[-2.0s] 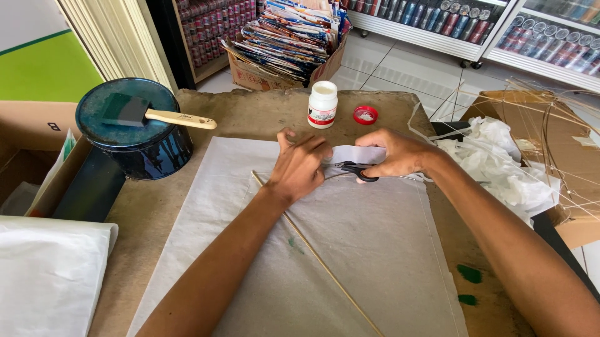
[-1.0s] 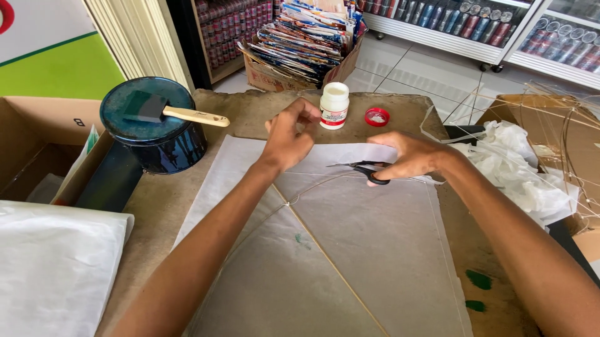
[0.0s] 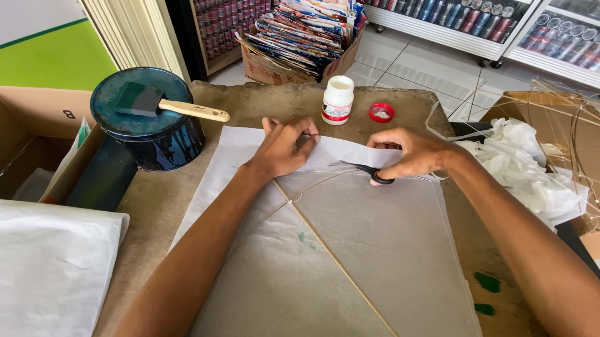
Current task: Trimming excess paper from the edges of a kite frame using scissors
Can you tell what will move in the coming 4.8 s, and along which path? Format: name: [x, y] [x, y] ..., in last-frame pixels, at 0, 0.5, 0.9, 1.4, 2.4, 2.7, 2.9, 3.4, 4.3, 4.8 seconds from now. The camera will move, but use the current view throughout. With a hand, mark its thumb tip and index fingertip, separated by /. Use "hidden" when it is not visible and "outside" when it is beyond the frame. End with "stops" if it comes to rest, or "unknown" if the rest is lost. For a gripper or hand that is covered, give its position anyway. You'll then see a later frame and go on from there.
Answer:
black-handled scissors: [369, 170] [369, 172] [373, 172] [375, 171] [370, 166] [366, 166] [366, 166] [365, 167] [360, 166] [356, 166]
right hand: [372, 188]/[367, 165] [368, 183]/[370, 166] [371, 178]/[366, 164] [371, 176]/[364, 162] [371, 179]/[360, 157] [369, 177]/[359, 159] [369, 177]/[358, 158] [370, 179]/[358, 158] [364, 176]/[360, 164] [360, 177]/[357, 163]

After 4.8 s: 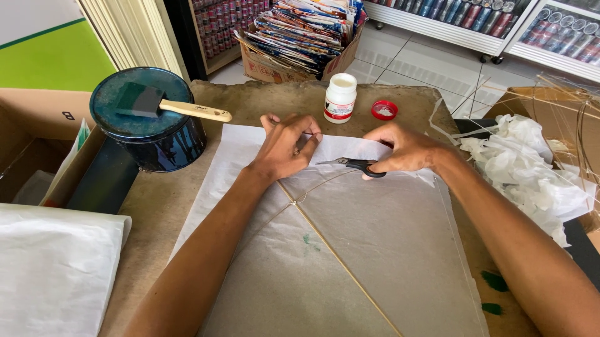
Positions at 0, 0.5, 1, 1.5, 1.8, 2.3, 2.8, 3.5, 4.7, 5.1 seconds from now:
black-handled scissors: [359, 165] [354, 164] [352, 165] [349, 167] [349, 166] [347, 166] [342, 166] [343, 168] [335, 168] [330, 167]
left hand: [317, 140]/[317, 140] [317, 139]/[316, 140] [316, 139]/[316, 140] [317, 138]/[316, 139] [317, 139]/[317, 139] [316, 138]/[316, 138] [317, 138]/[316, 139] [286, 139]/[294, 140] [278, 141]/[283, 138] [279, 138]/[282, 135]
right hand: [363, 176]/[361, 162] [358, 177]/[359, 164] [358, 176]/[358, 163] [353, 180]/[351, 166] [353, 177]/[350, 164] [349, 177]/[347, 165] [345, 177]/[347, 164] [348, 181]/[346, 168] [335, 179]/[331, 160] [331, 181]/[331, 162]

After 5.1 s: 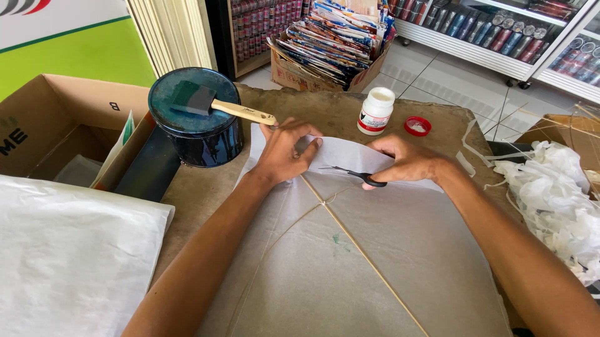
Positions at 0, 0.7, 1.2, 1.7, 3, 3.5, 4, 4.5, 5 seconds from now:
black-handled scissors: [364, 176] [360, 176] [360, 176] [355, 176] [349, 171] [348, 172] [347, 174] [342, 174] [339, 173]
left hand: [317, 144]/[321, 141] [316, 144]/[321, 141] [318, 145]/[321, 142] [316, 143]/[322, 140] [307, 136]/[314, 128] stops
right hand: [365, 189]/[365, 172] [360, 187]/[359, 168] [360, 186]/[358, 168] [353, 185]/[351, 165] [353, 184]/[356, 170] [350, 186]/[353, 172] [347, 185]/[351, 172] [343, 185]/[347, 171] [342, 182]/[347, 171]

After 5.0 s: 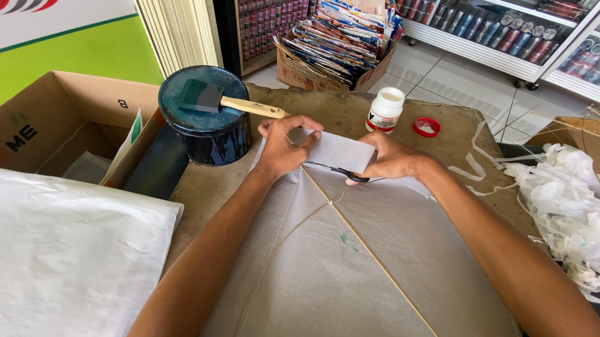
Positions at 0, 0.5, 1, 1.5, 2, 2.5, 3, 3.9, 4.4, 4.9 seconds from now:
black-handled scissors: [347, 173] [342, 170] [343, 170] [340, 170] [338, 169] [337, 169] [333, 168] [419, 155] [459, 136] [451, 144]
left hand: [316, 135]/[324, 129] [315, 134]/[323, 126] [314, 133]/[323, 125] [314, 135]/[322, 127] [315, 135]/[322, 126] [315, 134]/[322, 126] [315, 133]/[322, 126] [312, 137]/[317, 128] [307, 141]/[313, 141] [363, 177]/[361, 164]
right hand: [349, 183]/[355, 171] [348, 182]/[353, 170] [352, 178]/[359, 165] [348, 178]/[352, 168] [346, 178]/[349, 167] [339, 178]/[344, 168] [337, 178]/[342, 166] [424, 165]/[416, 144] [485, 168]/[469, 135] [449, 159]/[450, 134]

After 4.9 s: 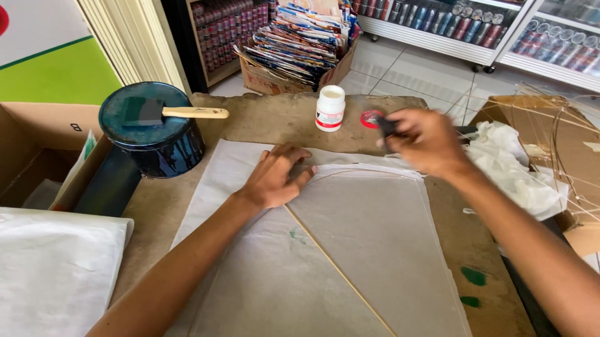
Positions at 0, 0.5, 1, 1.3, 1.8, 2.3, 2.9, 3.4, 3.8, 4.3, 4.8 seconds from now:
black-handled scissors: [385, 132] [354, 158] [357, 157] [356, 159] [353, 159] [355, 156] [356, 163] [355, 163] stops
left hand: [310, 172]/[309, 160] [317, 181]/[314, 170] [315, 180]/[309, 174] [315, 180]/[310, 173] [313, 182]/[316, 169] [313, 182]/[316, 170] [314, 181]/[314, 173] [314, 181]/[314, 174] [312, 181]/[315, 171] [305, 181]/[311, 171] [282, 159]/[290, 144]
right hand: [385, 146]/[384, 122] [363, 173]/[353, 153] [364, 173]/[354, 153] [363, 173]/[353, 155] [361, 172]/[353, 153] [362, 170]/[355, 152] [363, 176]/[354, 160] [362, 177]/[355, 162] [365, 171]/[355, 156] [363, 171]/[353, 150] [363, 173]/[352, 152]

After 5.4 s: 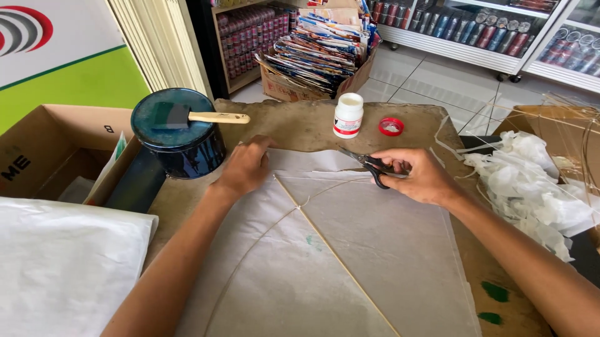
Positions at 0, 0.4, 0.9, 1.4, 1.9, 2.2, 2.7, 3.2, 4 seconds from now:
black-handled scissors: [370, 164] [362, 170] [378, 167] [380, 160] [359, 167] [358, 167] [353, 149] [353, 144] [354, 152]
white paper kite with bamboo frame: [325, 242] [328, 241] [330, 242] [330, 246] [343, 251] [357, 259] [361, 256] stops
left hand: [264, 153]/[276, 147] [261, 156]/[270, 147] [267, 160]/[272, 151] [308, 202]/[305, 200] [332, 209]/[327, 213] [341, 214]/[339, 219] [293, 165]/[299, 153] [311, 175]/[313, 160] [344, 177]/[340, 152]
right hand: [380, 181]/[372, 159] [375, 187]/[365, 160] [388, 182]/[376, 164] [390, 177]/[375, 160] [366, 186]/[354, 167] [368, 185]/[357, 165] [350, 167]/[354, 146] [345, 162]/[355, 142] [343, 162]/[354, 144]

